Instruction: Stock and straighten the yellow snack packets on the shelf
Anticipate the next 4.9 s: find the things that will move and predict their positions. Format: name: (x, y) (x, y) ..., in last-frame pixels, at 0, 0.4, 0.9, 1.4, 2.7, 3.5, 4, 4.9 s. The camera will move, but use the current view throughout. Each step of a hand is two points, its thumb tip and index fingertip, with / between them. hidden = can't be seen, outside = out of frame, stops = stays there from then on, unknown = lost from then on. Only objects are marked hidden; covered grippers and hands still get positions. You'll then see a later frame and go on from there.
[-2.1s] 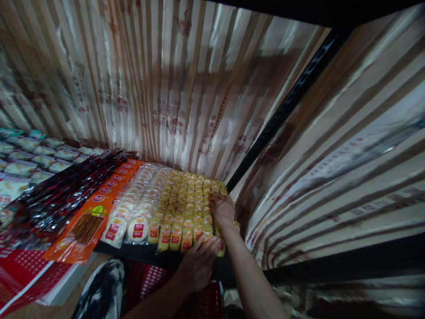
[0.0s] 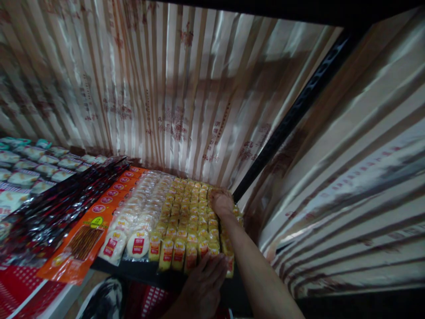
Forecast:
right hand: (213, 198)/(211, 198) (212, 197)/(209, 197) (213, 200)/(211, 193) (213, 198)/(209, 189) (247, 262)/(245, 247) (232, 267)/(227, 254) (231, 261)/(226, 248) unknown

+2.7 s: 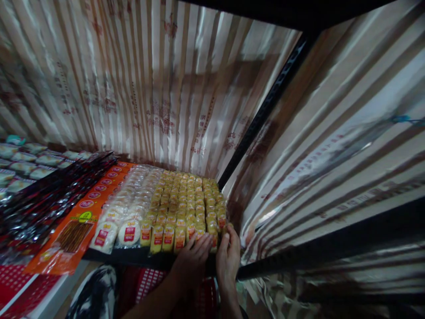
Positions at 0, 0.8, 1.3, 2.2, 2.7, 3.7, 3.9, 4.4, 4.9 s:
right hand: (227, 236)/(227, 226) (216, 242)/(213, 234) (215, 238)/(212, 229) unknown

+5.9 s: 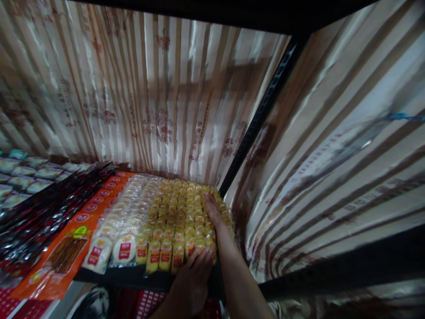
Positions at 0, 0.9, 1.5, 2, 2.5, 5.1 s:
row of yellow snack packets: (224, 214) (225, 222) (223, 220) (222, 223) (222, 223) hidden
right hand: (206, 193)/(205, 192) (234, 227)/(233, 221) (229, 227)/(227, 221) (231, 231)/(229, 222) (226, 233)/(224, 223) unknown

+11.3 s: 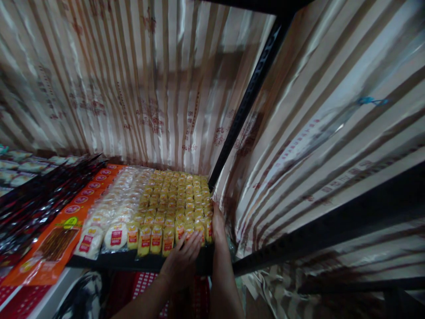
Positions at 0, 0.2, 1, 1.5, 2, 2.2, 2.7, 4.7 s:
left hand: (198, 261)/(202, 240) (198, 261)/(202, 240) (197, 262)/(203, 241) (192, 260)/(203, 241) (192, 260)/(203, 241) (192, 260)/(203, 241) (194, 262)/(204, 242) (182, 277)/(184, 272)
right hand: (217, 202)/(207, 201) (216, 200)/(206, 201) (211, 238)/(217, 226) (211, 236)/(215, 227) (210, 235)/(216, 224) (208, 234)/(214, 223) (211, 236)/(216, 225) unknown

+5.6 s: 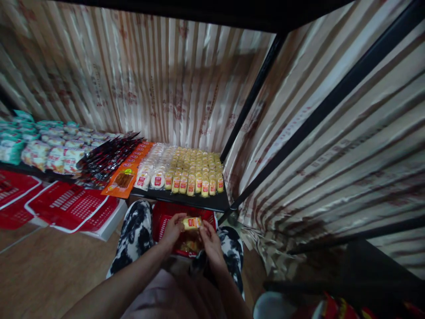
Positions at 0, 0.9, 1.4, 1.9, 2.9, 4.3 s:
yellow snack packet: (191, 223) (198, 219) (211, 193) (223, 165) (227, 160) (223, 165)
left hand: (185, 226)/(187, 216) (199, 218)/(199, 204) (211, 191)/(211, 184) (221, 163)/(221, 158) (226, 160)/(228, 157) (229, 160)/(228, 159)
right hand: (202, 226)/(201, 221) (203, 216)/(206, 205) (219, 203)/(221, 198) (225, 179)/(229, 177) (221, 179)/(223, 176) (222, 179)/(224, 176)

